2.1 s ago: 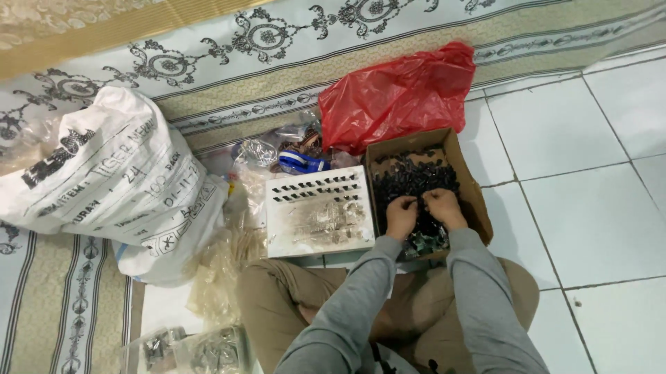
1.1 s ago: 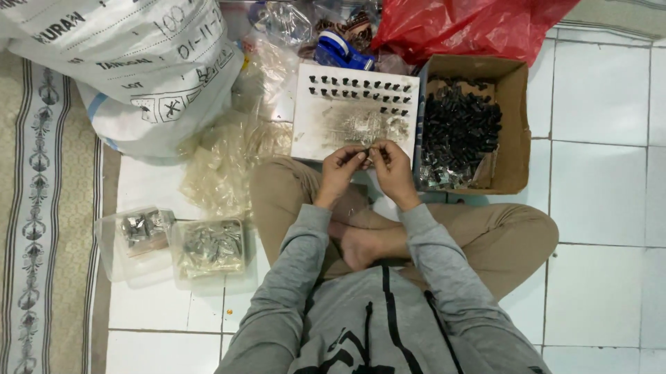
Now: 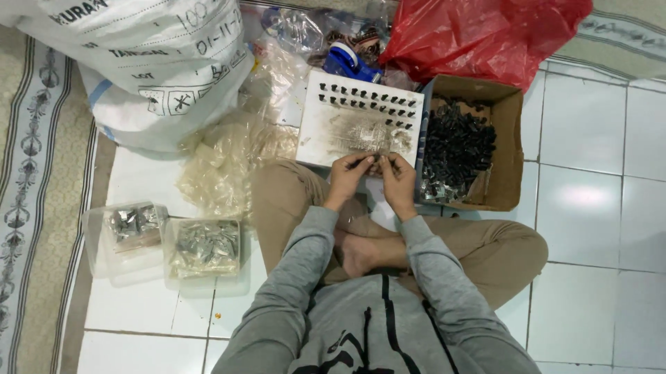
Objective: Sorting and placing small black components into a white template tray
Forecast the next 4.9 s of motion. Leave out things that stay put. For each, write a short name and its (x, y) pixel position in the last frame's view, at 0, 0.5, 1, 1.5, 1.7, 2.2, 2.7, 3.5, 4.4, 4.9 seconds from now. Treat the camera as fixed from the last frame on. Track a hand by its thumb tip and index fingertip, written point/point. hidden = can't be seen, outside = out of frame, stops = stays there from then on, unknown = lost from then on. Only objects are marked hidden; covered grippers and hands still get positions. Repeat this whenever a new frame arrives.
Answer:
small black component: (377, 157) (372, 155) (373, 136) (381, 115) stops
left hand: (374, 158)/(373, 152) (369, 156)/(370, 150) (368, 142)/(370, 131) (386, 143)/(379, 115) (383, 142)/(379, 116) (377, 143)/(373, 127) (442, 166)/(447, 158) (444, 155)/(451, 146) (441, 158)/(442, 153) (447, 163)/(449, 159)
right hand: (382, 158)/(378, 159) (375, 157)/(374, 154) (378, 138)/(379, 133) (382, 120)/(382, 116) (381, 121)/(381, 115) (414, 126)/(416, 121) (467, 170)/(467, 173) (464, 165)/(458, 168) (463, 158)/(461, 170) (462, 167)/(458, 173)

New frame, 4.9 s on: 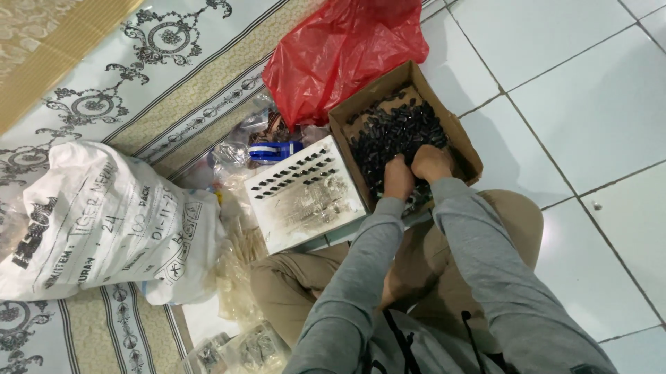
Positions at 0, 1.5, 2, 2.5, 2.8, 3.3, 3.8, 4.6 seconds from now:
small black component: hidden (324, 226) (325, 223) (308, 215) (298, 183) stops
left hand: (403, 168)/(405, 161) (321, 228)/(320, 222) (324, 227)/(322, 220) (306, 221)/(303, 212) (313, 208)/(300, 194) (316, 201)/(300, 184) (316, 197)/(311, 187) (394, 187)/(396, 180)
right hand: (418, 162)/(423, 168) (329, 222)/(328, 221) (328, 222)/(328, 220) (312, 215)/(311, 210) (302, 187)/(299, 183) (305, 183)/(304, 178) (303, 180)/(302, 176) (422, 170)/(425, 164)

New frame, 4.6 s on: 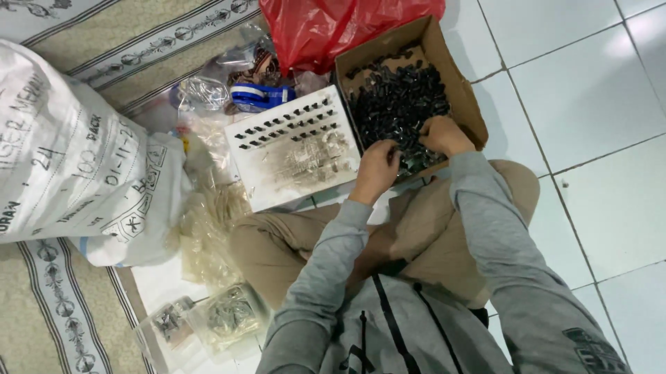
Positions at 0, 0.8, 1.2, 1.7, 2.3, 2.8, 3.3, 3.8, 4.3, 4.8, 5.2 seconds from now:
small black component: hidden hidden hidden hidden (357, 166) (337, 178) (331, 183) (304, 173) (288, 137) stops
left hand: (398, 152)/(399, 145) (406, 136)/(411, 128) (405, 133)/(406, 127) (404, 145)/(405, 142) (354, 167)/(354, 159) (334, 181)/(331, 174) (330, 186)/(327, 178) (307, 178)/(299, 167) (312, 162)/(291, 141) (306, 166)/(285, 142) (310, 164)/(292, 143)
right hand: (419, 138)/(421, 133) (421, 137)/(420, 131) (411, 129)/(410, 128) (417, 128)/(416, 130) (378, 156)/(376, 147) (344, 176)/(342, 169) (336, 183)/(332, 179) (311, 174)/(307, 168) (295, 139)/(292, 134) (298, 139)/(294, 134) (294, 138)/(287, 130)

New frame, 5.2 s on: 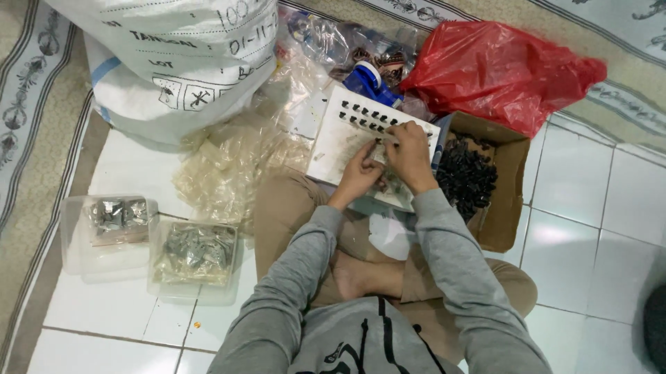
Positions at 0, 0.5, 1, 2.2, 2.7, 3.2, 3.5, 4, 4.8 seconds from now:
small black component: hidden hidden hidden hidden hidden (441, 191) (406, 198) (395, 194) (395, 191)
left hand: (381, 171)/(374, 143) (393, 186)/(386, 191) (458, 196)/(463, 187) (437, 190)/(434, 187) (438, 203)/(436, 196) (441, 192)/(443, 187) (404, 196)/(406, 195) (387, 192)/(387, 189) (389, 190)/(390, 187)
right hand: (387, 141)/(387, 132) (474, 208)/(476, 203) (451, 205)/(450, 198) (449, 196)/(445, 194) (441, 200)/(440, 200) (468, 192)/(467, 186) (423, 201)/(425, 194) (406, 198)/(407, 194) (401, 196)/(401, 190)

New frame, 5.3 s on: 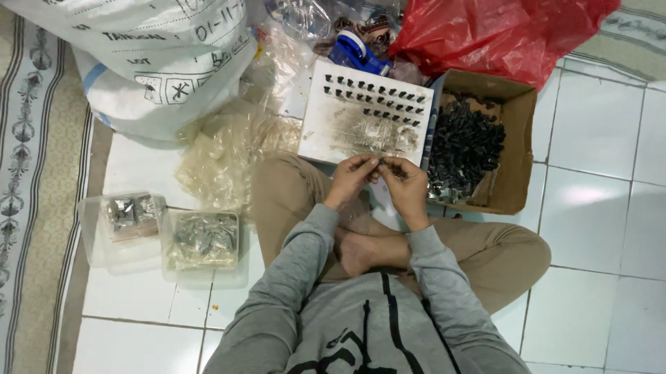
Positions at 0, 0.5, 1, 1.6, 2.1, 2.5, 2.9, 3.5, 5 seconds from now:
small black component: (380, 161) (377, 158) (363, 113) (354, 104) stops
left hand: (376, 160)/(377, 158) (373, 157)/(374, 154) (356, 139)/(347, 120) (362, 135)/(351, 106) (363, 133)/(351, 108) (353, 130)/(350, 120) (402, 155)/(405, 148) (458, 161)/(466, 153) (457, 161)/(456, 159)
right hand: (380, 167)/(383, 159) (379, 164)/(380, 154) (366, 118)/(366, 112) (359, 111)/(359, 105) (362, 109)/(367, 102) (467, 132)/(470, 130) (459, 167)/(460, 165) (471, 167)/(467, 157) (459, 164)/(456, 166)

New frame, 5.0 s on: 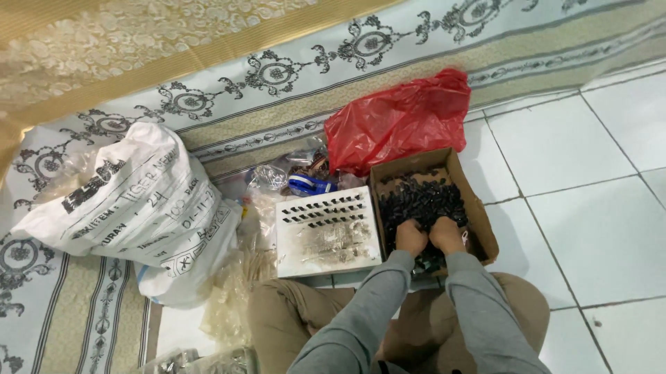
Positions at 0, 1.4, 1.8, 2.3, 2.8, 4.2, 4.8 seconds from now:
small black component: hidden (343, 265) (343, 269) (337, 261) (301, 227) (302, 222) (308, 226)
left hand: (420, 230)/(421, 228) (344, 268)/(344, 262) (343, 271)/(342, 265) (337, 263)/(338, 257) (307, 247)/(299, 234) (319, 245)/(306, 227) (305, 229)/(305, 223)
right hand: (438, 230)/(439, 232) (343, 261)/(342, 261) (344, 267)/(343, 268) (335, 262)/(335, 259) (306, 230)/(304, 226) (306, 226)/(302, 220) (318, 230)/(316, 224)

